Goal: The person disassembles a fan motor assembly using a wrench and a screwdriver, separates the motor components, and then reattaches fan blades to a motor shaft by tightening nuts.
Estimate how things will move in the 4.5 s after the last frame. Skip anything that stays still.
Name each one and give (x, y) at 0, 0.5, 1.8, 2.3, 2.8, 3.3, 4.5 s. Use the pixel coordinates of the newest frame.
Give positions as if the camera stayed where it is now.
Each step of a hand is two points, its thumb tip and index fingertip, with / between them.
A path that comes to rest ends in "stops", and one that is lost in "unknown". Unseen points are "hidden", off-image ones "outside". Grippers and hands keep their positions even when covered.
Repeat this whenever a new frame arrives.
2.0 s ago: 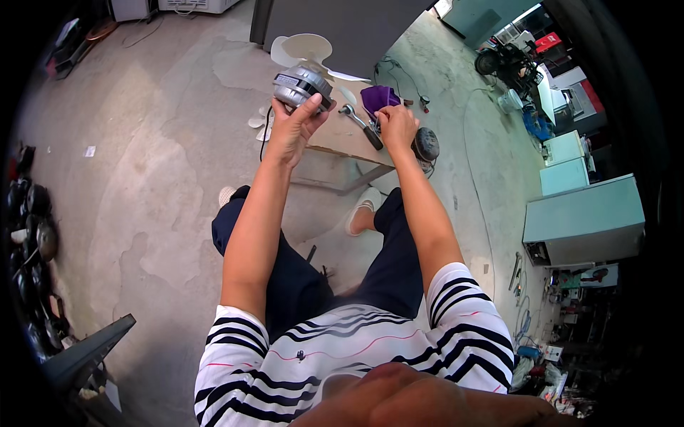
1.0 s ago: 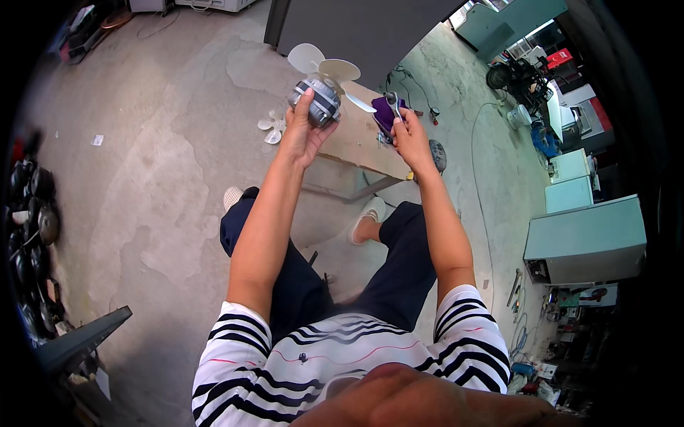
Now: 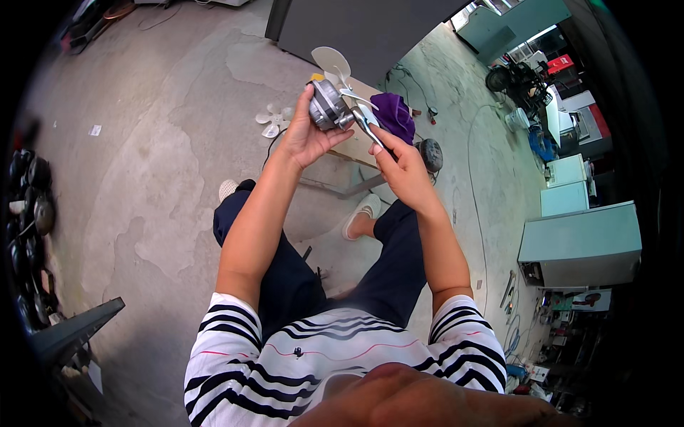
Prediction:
left hand: (307, 84)/(341, 95) (314, 85)/(333, 97) (329, 92)/(333, 100) (327, 93)/(328, 99) (332, 93)/(321, 93) (348, 104)/(317, 86) (329, 95)/(319, 96)
right hand: (375, 148)/(372, 127) (364, 143)/(368, 120) (386, 138)/(380, 121) (373, 152)/(373, 131) (374, 150)/(370, 131) (382, 145)/(369, 138) (376, 156)/(372, 140)

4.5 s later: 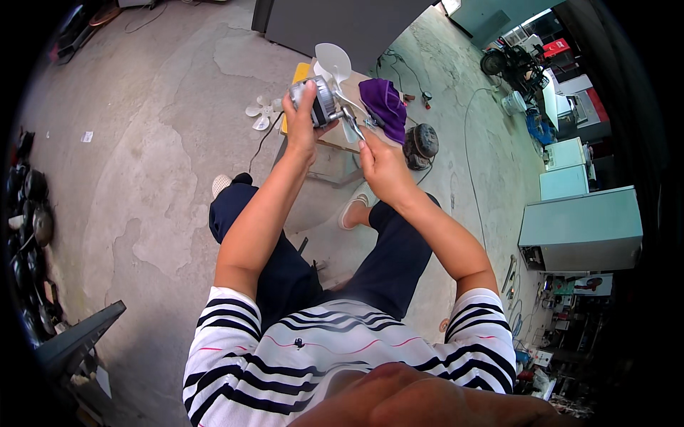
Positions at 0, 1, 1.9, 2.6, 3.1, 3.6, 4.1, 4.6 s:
silver fan motor with white blades: (316, 100) (314, 90) (313, 85) (313, 86) (316, 98) (293, 87) (309, 89) (330, 88)
ratchet wrench with black handle: (357, 131) (361, 128) (362, 129) (367, 133) (356, 126) (364, 119) stops
left hand: (311, 84)/(303, 86) (308, 82)/(299, 79) (317, 83)/(294, 72) (322, 83)/(294, 70) (290, 78)/(323, 87) (270, 70)/(304, 78) (291, 73)/(319, 86) (322, 88)/(326, 94)
right hand: (363, 144)/(359, 128) (361, 137)/(352, 127) (363, 139)/(352, 128) (371, 129)/(355, 120) (358, 141)/(357, 112) (361, 121)/(366, 129) (352, 113)/(364, 78) (341, 117)/(359, 86)

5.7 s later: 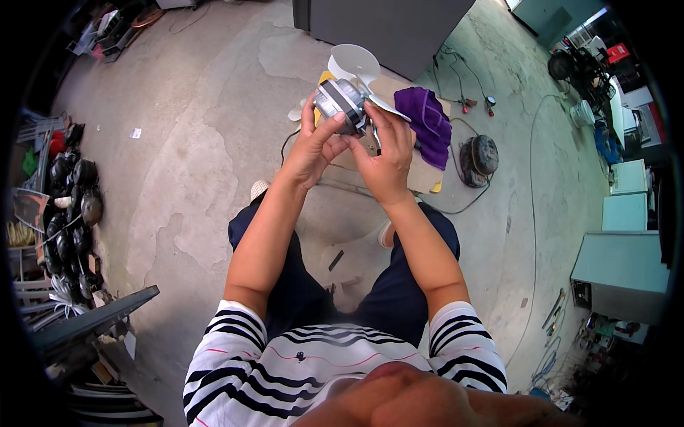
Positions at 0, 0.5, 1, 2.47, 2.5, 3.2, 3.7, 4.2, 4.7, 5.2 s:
silver fan motor with white blades: (342, 104) (352, 103) (356, 103) stops
left hand: (340, 114)/(324, 92) (353, 126)/(329, 94) (356, 123)/(331, 93) (350, 120)/(336, 97) (352, 120)/(336, 97) (350, 119)/(337, 99) (353, 118)/(337, 99) (344, 116)/(336, 98) (345, 112)/(336, 98) (354, 118)/(336, 97)
right hand: (350, 140)/(367, 106) (361, 132)/(377, 110) stops

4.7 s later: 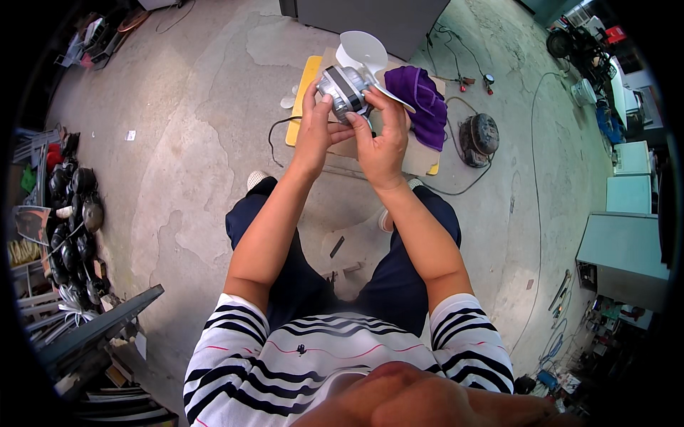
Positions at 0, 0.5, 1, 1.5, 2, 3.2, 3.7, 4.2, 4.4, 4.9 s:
left hand: (330, 96)/(322, 82) (340, 101)/(322, 80) (325, 91)/(323, 81) (341, 99)/(326, 84) (348, 108)/(335, 89) (342, 98)/(331, 85) (344, 100)/(336, 89) (345, 101)/(338, 90) (353, 103)/(344, 93) (352, 104)/(343, 93)

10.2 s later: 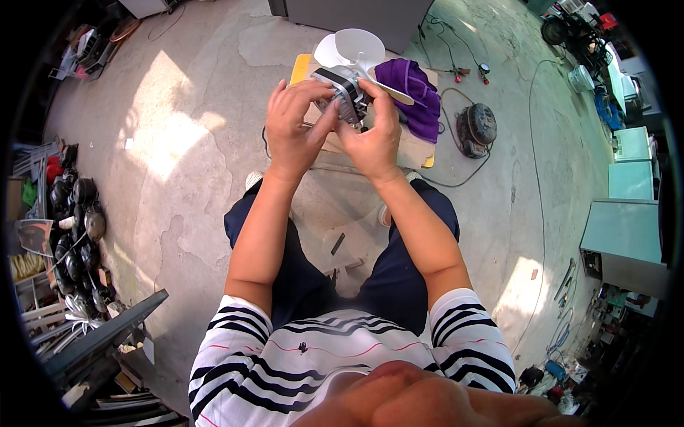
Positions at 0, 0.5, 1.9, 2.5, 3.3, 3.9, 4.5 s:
silver fan motor with white blades: (342, 90) (343, 90) (385, 84) (337, 89) (316, 101) (265, 104) (267, 108)
long thin motor bolt: hidden hidden hidden hidden (357, 110) (391, 106) (390, 119)
left hand: (336, 104)/(329, 94) (337, 104)/(329, 94) (351, 89)/(342, 76) (325, 104)/(335, 78) (321, 136)/(305, 74) (220, 100)/(265, 75) (232, 99)/(275, 80)
right hand: (337, 116)/(363, 84) (336, 115)/(364, 83) (379, 117)/(415, 85) (351, 141)/(363, 102) (359, 103)/(368, 100) (397, 96)/(403, 93) (386, 110)/(391, 105)

